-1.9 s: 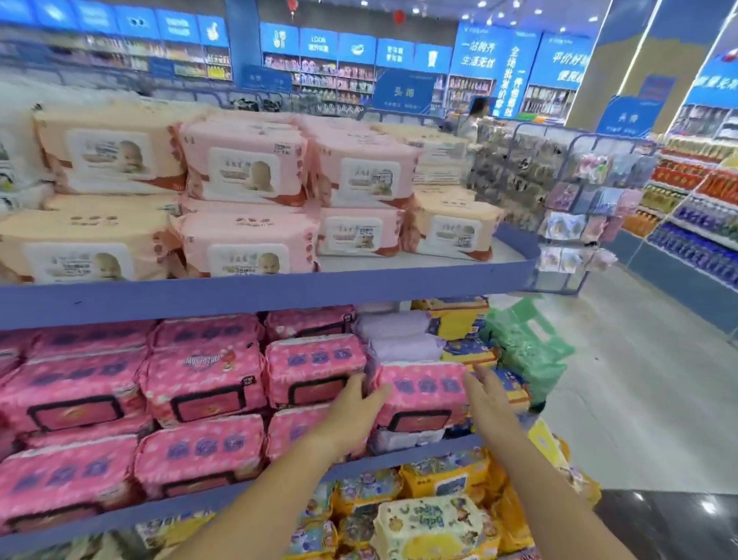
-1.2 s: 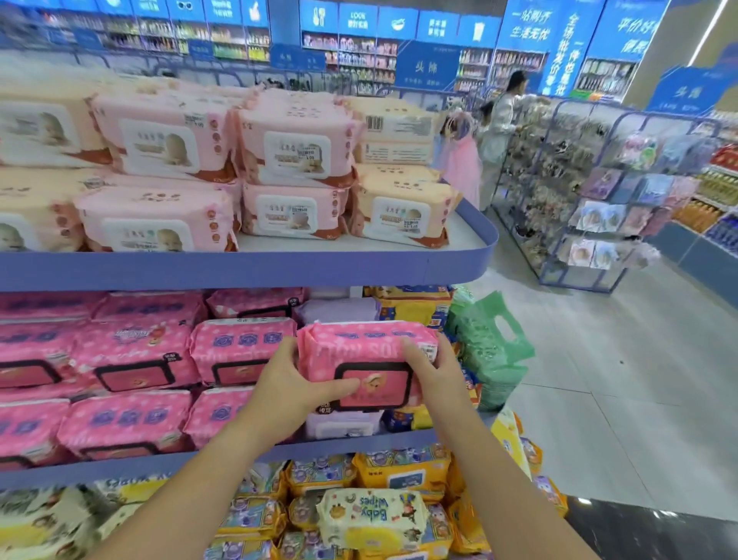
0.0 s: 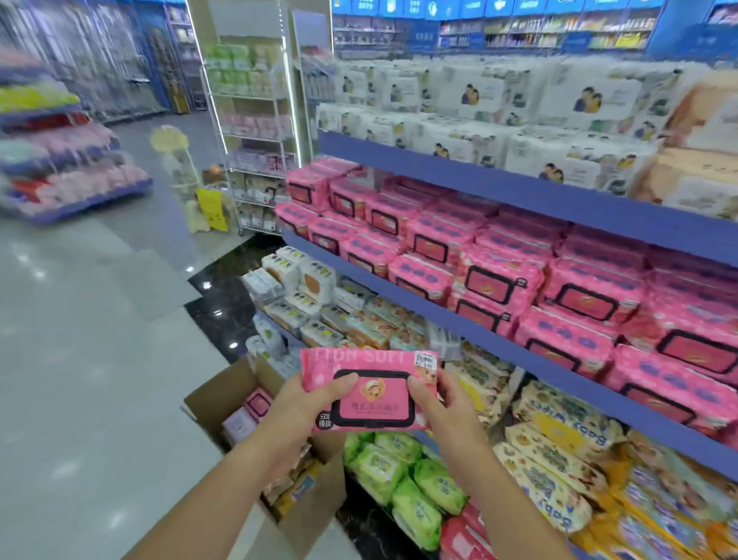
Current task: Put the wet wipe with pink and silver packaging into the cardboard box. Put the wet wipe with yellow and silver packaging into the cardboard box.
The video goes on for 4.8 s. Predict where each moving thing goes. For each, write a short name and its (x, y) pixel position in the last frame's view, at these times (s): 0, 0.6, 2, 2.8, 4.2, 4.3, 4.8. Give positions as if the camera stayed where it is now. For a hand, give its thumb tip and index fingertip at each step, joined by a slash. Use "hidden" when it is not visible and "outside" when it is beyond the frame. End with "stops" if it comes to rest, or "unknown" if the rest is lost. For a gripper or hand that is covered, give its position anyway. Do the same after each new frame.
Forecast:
pink wet wipes pack with black-rimmed lid: (370, 389) (230, 301) (225, 381) (243, 419) stops
silver wet wipes pack with brown bear lid: hidden (245, 333) (272, 420) (264, 466) (263, 454) stops
left hand: (354, 379)/(352, 371) (221, 293)/(220, 297) (228, 372)/(227, 374) (243, 407)/(241, 406) (250, 390)/(253, 398) (250, 378)/(255, 386) (258, 300)/(267, 307)
right hand: (401, 379)/(398, 371) (242, 280)/(252, 287) (264, 400)/(273, 415) (286, 453)/(278, 459) (267, 412)/(271, 417) (267, 402)/(272, 406) (272, 324)/(284, 329)

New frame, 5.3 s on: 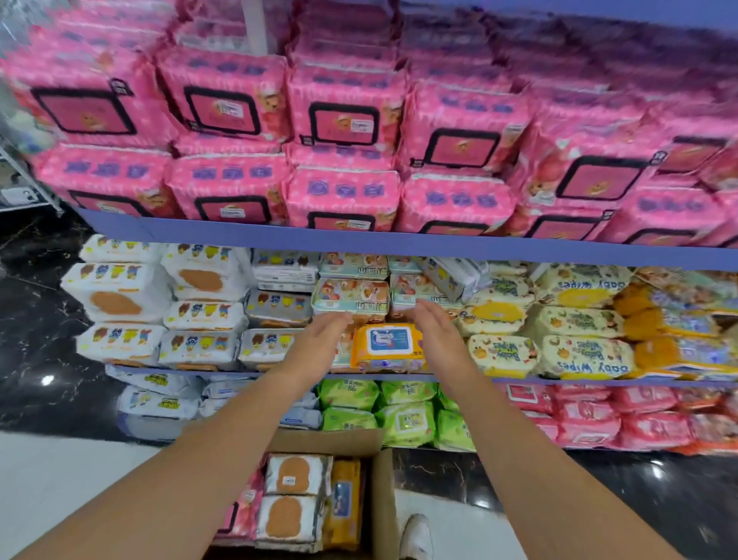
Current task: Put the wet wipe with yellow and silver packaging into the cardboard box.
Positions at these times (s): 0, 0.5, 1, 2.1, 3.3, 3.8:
orange-yellow wet wipes pack with blue lid: (389, 345) (394, 344) (353, 391) (226, 469) (218, 475) (218, 475)
silver wet wipes pack with brown bear lid: (454, 277) (445, 264) (429, 353) (299, 493) (309, 472) (309, 472)
left hand: (348, 308)/(347, 307) (388, 342)/(372, 341) (349, 395)/(340, 388) (215, 462)/(197, 479) (249, 470)/(250, 479) (291, 432)/(297, 432)
right hand: (417, 305)/(417, 298) (442, 282)/(467, 252) (441, 366)/(431, 367) (300, 474)/(301, 482) (303, 466)/(318, 465) (341, 456)/(348, 449)

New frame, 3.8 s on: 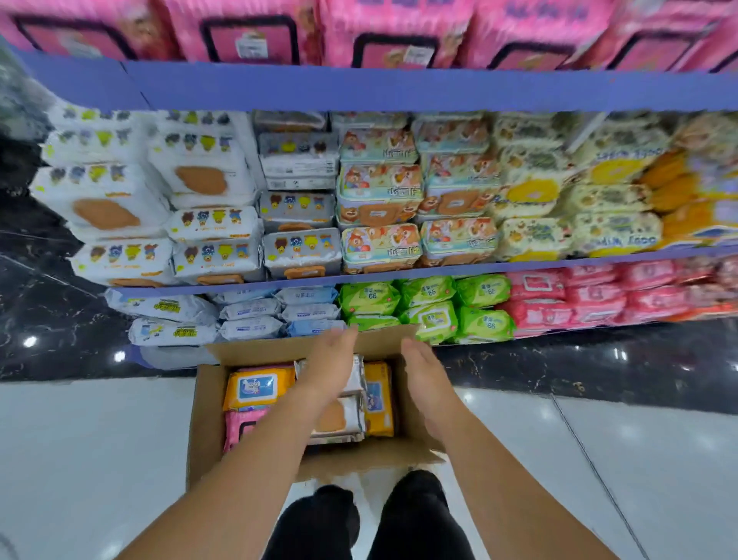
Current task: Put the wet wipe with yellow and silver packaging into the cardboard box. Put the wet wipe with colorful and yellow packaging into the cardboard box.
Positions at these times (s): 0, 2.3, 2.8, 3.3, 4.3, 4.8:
right hand: (406, 339)/(405, 336) outside outside outside outside outside

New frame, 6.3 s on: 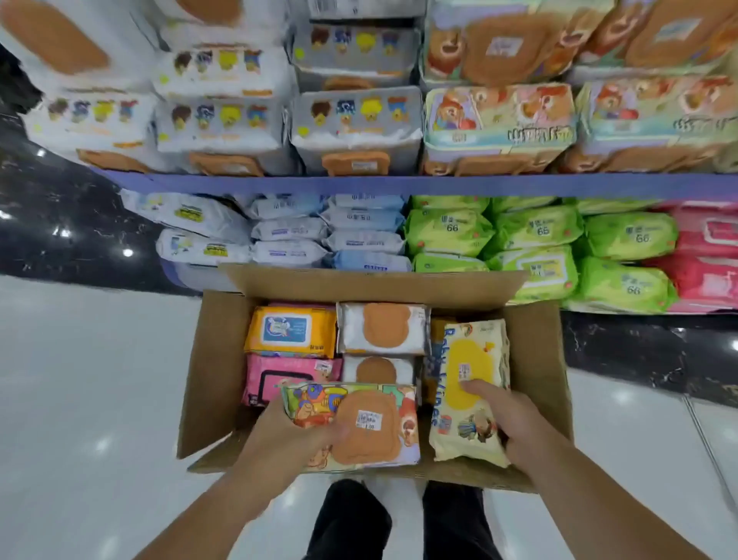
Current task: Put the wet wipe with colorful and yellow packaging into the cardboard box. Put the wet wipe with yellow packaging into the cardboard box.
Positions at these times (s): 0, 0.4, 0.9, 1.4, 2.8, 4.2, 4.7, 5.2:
colorful cartoon wet wipes pack with brown lid: (352, 425) (377, 386) (389, 385) (386, 381) hidden hidden hidden hidden
cream Baby Wipes pack with yellow lid: (468, 389) (453, 367) (448, 364) (446, 365) hidden hidden hidden hidden
left hand: (356, 427)/(336, 399) (381, 387)/(361, 368) (378, 375)/(364, 355) (370, 384)/(354, 364) unknown
right hand: (455, 381)/(462, 383) (439, 370)/(439, 366) (449, 366)/(447, 368) (448, 365)/(452, 364) unknown

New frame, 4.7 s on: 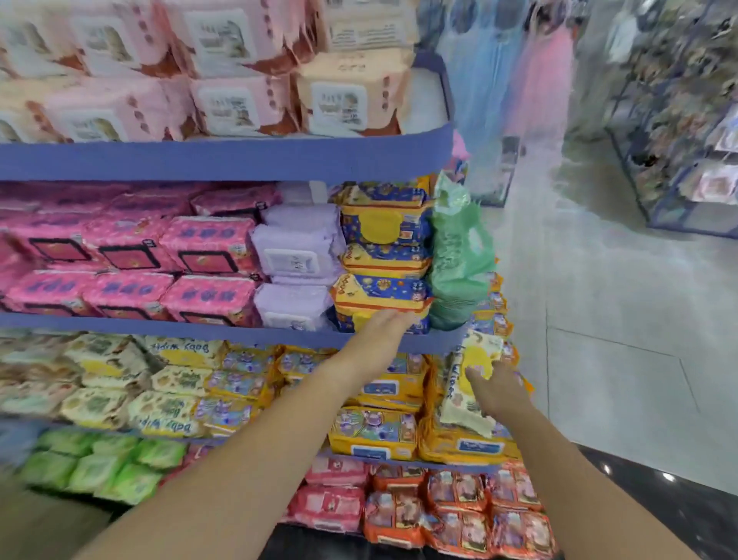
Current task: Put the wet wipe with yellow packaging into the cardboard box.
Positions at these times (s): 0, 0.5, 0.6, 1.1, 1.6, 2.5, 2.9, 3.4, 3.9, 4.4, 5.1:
cream Baby Wipes pack with yellow lid: (472, 379) (471, 372) (472, 374) (357, 447) outside outside outside outside outside outside outside
left hand: (413, 309)/(410, 316) (376, 342)/(379, 342) (373, 345)/(373, 344) (344, 420)/(321, 413) outside outside outside outside outside outside outside
right hand: (465, 366)/(494, 364) (443, 387)/(493, 362) (445, 386)/(495, 364) (313, 480)/(376, 419) outside outside outside outside outside outside outside

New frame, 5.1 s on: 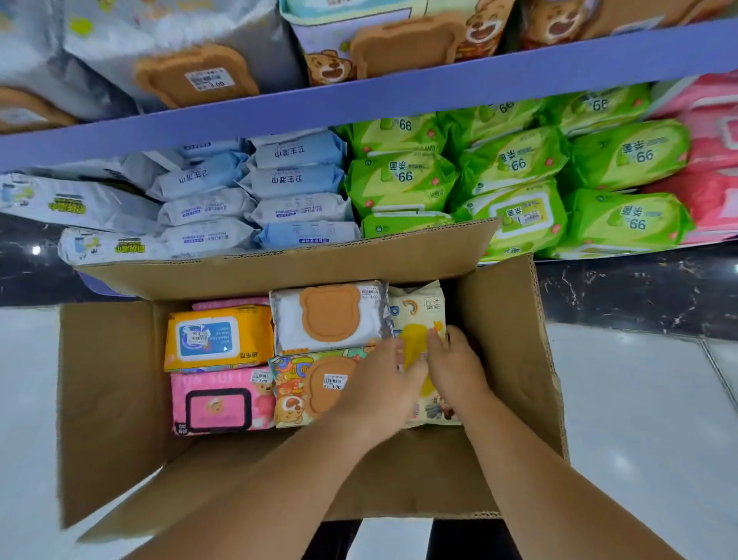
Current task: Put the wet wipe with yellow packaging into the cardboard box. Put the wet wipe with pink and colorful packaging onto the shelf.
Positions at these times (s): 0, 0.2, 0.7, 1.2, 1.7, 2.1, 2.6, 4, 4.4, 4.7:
left hand: (421, 352)/(407, 335) (401, 331)/(393, 340) unknown
right hand: (430, 329)/(429, 333) (449, 330)/(442, 330) unknown

